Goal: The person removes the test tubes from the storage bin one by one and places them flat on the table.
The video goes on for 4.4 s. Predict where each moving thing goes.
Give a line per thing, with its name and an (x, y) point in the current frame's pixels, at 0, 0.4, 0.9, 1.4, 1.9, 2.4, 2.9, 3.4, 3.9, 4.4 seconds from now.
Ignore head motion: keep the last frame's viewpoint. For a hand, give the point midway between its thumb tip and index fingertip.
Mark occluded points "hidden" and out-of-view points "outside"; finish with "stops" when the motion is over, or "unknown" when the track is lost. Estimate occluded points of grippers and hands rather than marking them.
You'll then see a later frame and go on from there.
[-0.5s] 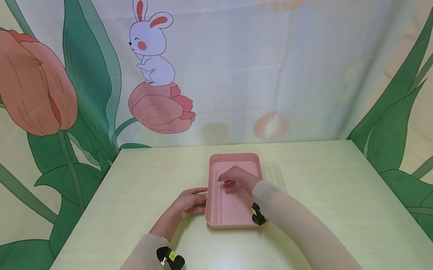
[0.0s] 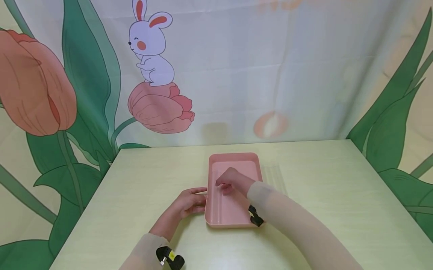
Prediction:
clear glass test tube: (220, 193) (219, 192) (220, 192) (220, 190) (221, 181) (224, 169) (231, 161) (246, 157) (263, 157) (283, 159)
right hand: (213, 178) (213, 179) (213, 178) (214, 171) (216, 157) (218, 147) (223, 140) (236, 136) (251, 136) (269, 140)

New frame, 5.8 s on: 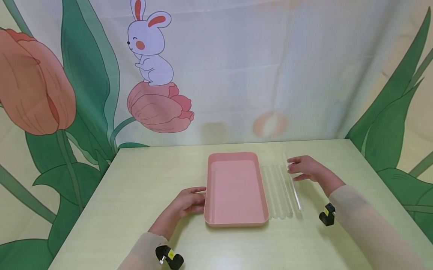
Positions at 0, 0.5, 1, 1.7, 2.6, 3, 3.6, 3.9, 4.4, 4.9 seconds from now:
right hand: (275, 162) (274, 167) (274, 169) (272, 170) (273, 168) (274, 168) (281, 162) (282, 155) (270, 149) (256, 148)

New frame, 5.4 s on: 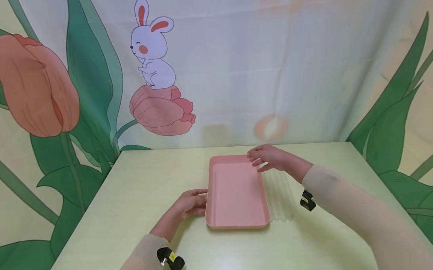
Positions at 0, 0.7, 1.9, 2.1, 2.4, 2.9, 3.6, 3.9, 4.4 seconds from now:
right hand: (240, 153) (226, 159) (214, 172) (212, 175) (210, 177) stops

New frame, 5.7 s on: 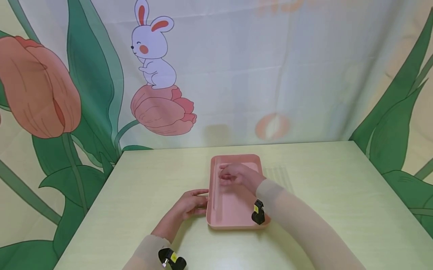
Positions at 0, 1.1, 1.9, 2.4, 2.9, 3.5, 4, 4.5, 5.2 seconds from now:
clear glass test tube: (217, 188) (241, 179) (266, 178) (285, 180) (299, 186) (300, 192) stops
right hand: (215, 168) (233, 157) (255, 155) (270, 157) (281, 162) (282, 169) (282, 171) stops

